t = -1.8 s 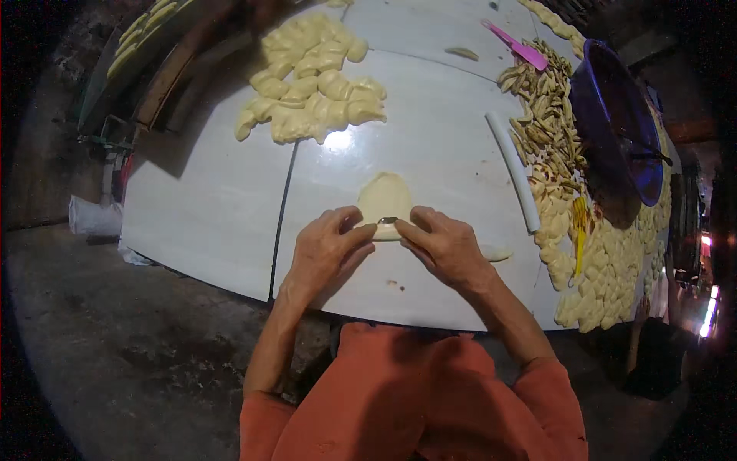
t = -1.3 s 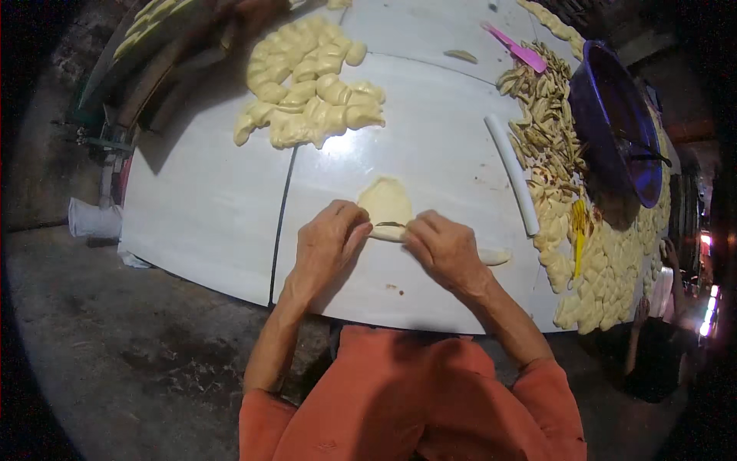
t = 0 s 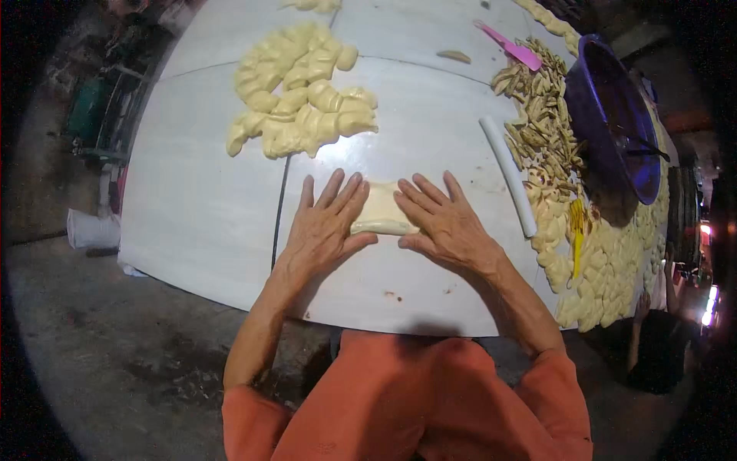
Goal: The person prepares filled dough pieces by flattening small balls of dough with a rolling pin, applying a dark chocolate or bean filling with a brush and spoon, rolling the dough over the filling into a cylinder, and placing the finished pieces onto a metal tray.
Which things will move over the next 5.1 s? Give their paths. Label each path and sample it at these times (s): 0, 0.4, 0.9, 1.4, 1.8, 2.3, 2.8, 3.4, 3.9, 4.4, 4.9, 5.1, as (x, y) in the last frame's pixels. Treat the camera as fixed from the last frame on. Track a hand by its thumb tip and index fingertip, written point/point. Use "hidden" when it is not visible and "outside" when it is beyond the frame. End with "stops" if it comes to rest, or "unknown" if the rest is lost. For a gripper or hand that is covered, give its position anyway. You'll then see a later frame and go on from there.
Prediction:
filled dough roll: (383, 212) (383, 210) (382, 199) (380, 190) (384, 188) (484, 249) (482, 257) (243, 238) (262, 232) (240, 241) stops
filled dough roll: (494, 263) (494, 263) (494, 263) (494, 263) (494, 263) (494, 263) (487, 270) (240, 252) (264, 242) (247, 247) stops
clear plastic bag of grease: hidden hidden hidden hidden hidden hidden hidden hidden hidden (245, 298) (391, 216) (386, 265)
left hand: (371, 238)/(361, 183) (356, 226)/(355, 212) (358, 210)/(361, 195) (360, 204)/(364, 185) (366, 191)/(367, 177) (464, 253)/(467, 240) (455, 265)/(456, 256) (237, 271)/(215, 253) (193, 282)/(190, 276) (251, 334)/(257, 327) (254, 277)/(257, 256) (260, 290)/(260, 266)
right hand: (404, 240)/(402, 194) (408, 229)/(411, 217) (407, 218)/(403, 194) (402, 205)/(399, 183) (407, 199)/(405, 188) (500, 256)/(498, 240) (494, 269)/(495, 252) (265, 234)/(247, 219) (271, 220)/(265, 190) (274, 365)/(225, 288) (368, 230)/(393, 185) (383, 290)/(385, 253)

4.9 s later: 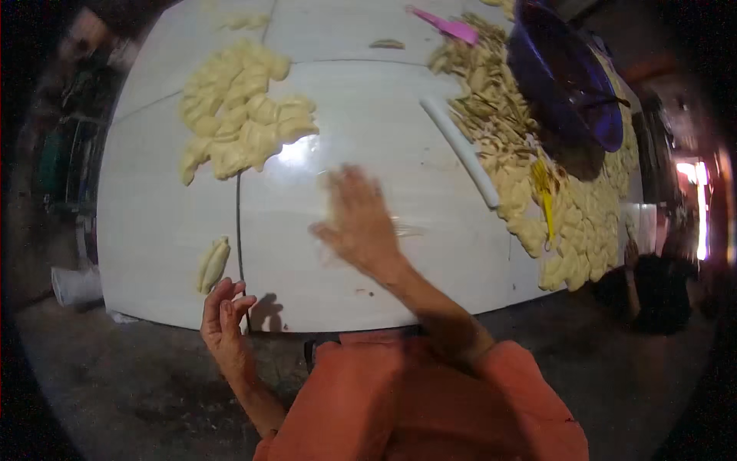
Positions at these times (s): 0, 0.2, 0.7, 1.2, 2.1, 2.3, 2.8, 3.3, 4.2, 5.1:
clear plastic bag of grease: (346, 213) (352, 262) (313, 285) (240, 361) hidden hidden hidden hidden hidden hidden
piece of dough: (279, 68) (279, 68) (279, 68) (279, 68) (279, 68) (293, 72) (339, 80) (346, 237) (352, 241) (344, 240)
white rolling pin: (463, 150) (463, 150) (463, 150) (463, 150) (463, 150) (463, 150) (463, 150) (463, 150) (463, 150) (401, 208)
left hand: (225, 296)/(225, 277) (232, 308)/(228, 285) (235, 340)/(221, 328) (231, 348)/(214, 344) (184, 310)/(180, 307) (182, 322)/(176, 318) (180, 317)/(177, 313) (147, 335)/(139, 331) (346, 281)/(335, 238) (333, 293)/(320, 257)
right hand: (326, 231)/(341, 183) (354, 287)/(348, 250) (315, 300)/(305, 278) (243, 362)/(227, 341) (286, 127)/(286, 103) (292, 70)/(309, 58) (336, 80)/(342, 65) (353, 240)/(363, 216) (376, 251)/(381, 215) (409, 226)/(408, 194)

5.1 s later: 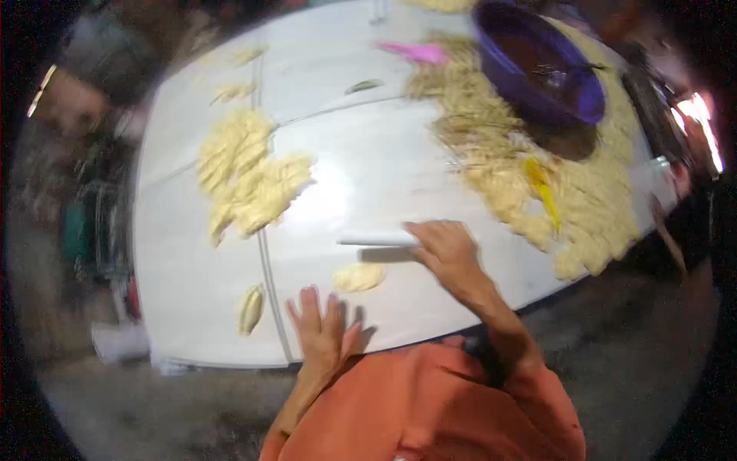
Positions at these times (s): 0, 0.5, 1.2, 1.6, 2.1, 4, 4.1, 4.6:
piece of dough: hidden hidden hidden hidden hidden (297, 185) (294, 182) (313, 169)
white rolling pin: (397, 240) (348, 260) (359, 277) (368, 314) (334, 240) (427, 151) stops
left hand: (358, 324)/(338, 295) (326, 250)/(308, 223) (345, 272)/(331, 242) (357, 329)/(336, 300) (301, 212)/(284, 185) (298, 184)/(270, 163) (295, 189)/(264, 167) (311, 188)/(285, 156)
right hand: (411, 252)/(404, 225) (360, 236)/(360, 203) (375, 278)/(364, 242) (397, 313)/(380, 293) (351, 223)/(338, 197) (294, 168)/(293, 153) (293, 170)/(295, 161) (313, 173)/(312, 162)

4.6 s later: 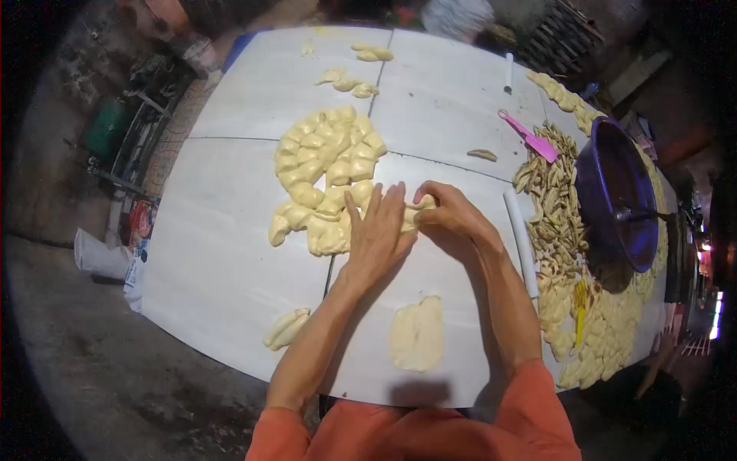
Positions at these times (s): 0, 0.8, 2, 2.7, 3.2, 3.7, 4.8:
piece of dough: (419, 211) (453, 230) (476, 342) (481, 340) (479, 354) (485, 340) (486, 332)
white rolling pin: (524, 244) (524, 244) (524, 244) (521, 247) (486, 342) (487, 318) (481, 368)
left hand: (408, 228)/(398, 184) (414, 217)/(418, 201) (470, 370)/(471, 329) (484, 382)/(489, 348) (466, 367)/(465, 340) (475, 285)/(470, 253) (464, 374)/(468, 345)
right hand: (418, 217)/(417, 202) (447, 241)/(451, 236) (463, 383)/(481, 342) (519, 282)/(531, 266) (508, 347)/(509, 326) (499, 293)/(511, 267) (489, 369)/(495, 351)

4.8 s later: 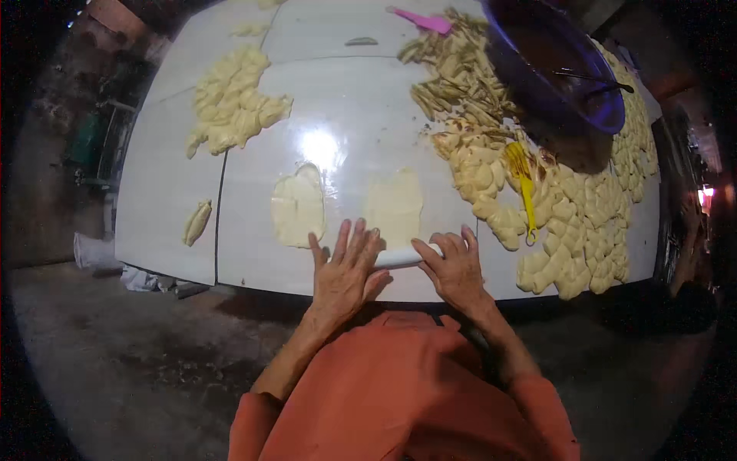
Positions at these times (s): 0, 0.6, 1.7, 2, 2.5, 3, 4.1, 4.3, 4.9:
white rolling pin: (398, 257) (398, 166) (454, 191) stops
yellow plastic spatula: (524, 184) (524, 184) (584, 101) (536, 86) (544, 93) (550, 88) (421, 224) (419, 229) (506, 147)
left hand: (383, 268)/(373, 226) (380, 156)/(367, 121) (396, 239)/(399, 200) (380, 238)/(380, 207) (336, 241)/(328, 217) (317, 250)/(296, 224) (327, 252)/(309, 225) (328, 252)/(312, 226) (309, 272)/(297, 251)
right hand: (420, 264)/(416, 237) (418, 199)/(416, 167) (593, 122)/(592, 117) (544, 89)/(544, 86) (549, 94)/(544, 99) (557, 95)/(548, 98) (445, 242)/(443, 226) (443, 249)/(443, 233) (523, 165)/(518, 159)

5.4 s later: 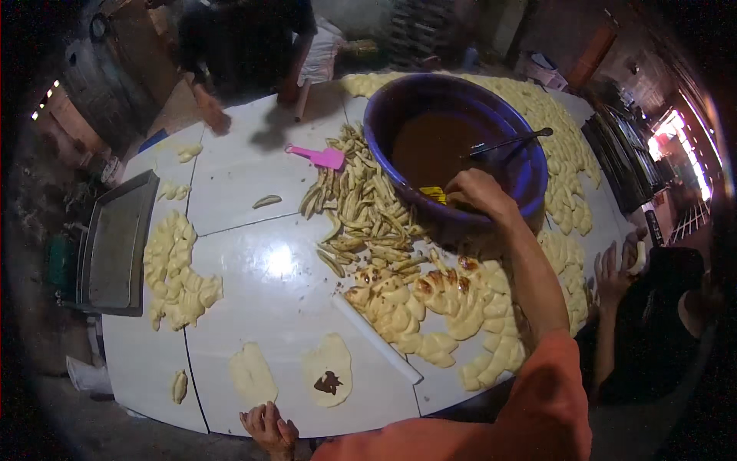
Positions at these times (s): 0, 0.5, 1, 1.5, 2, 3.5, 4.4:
yellow plastic spatula: (438, 195) (451, 190) (421, 213) (274, 373) (284, 377) (438, 277) (441, 283)
left hand: (279, 415)/(268, 402) (280, 413)/(271, 401) (287, 411)/(280, 400) (298, 408)/(287, 398) (306, 395)/(273, 370) (279, 410)/(271, 396) (277, 414)/(268, 397)
right hand: (453, 193)/(454, 183) (461, 190)/(458, 190) (429, 219)/(427, 216) (296, 379)/(286, 370) (302, 387)/(298, 375) (447, 290)/(456, 279) (413, 257)/(421, 253)

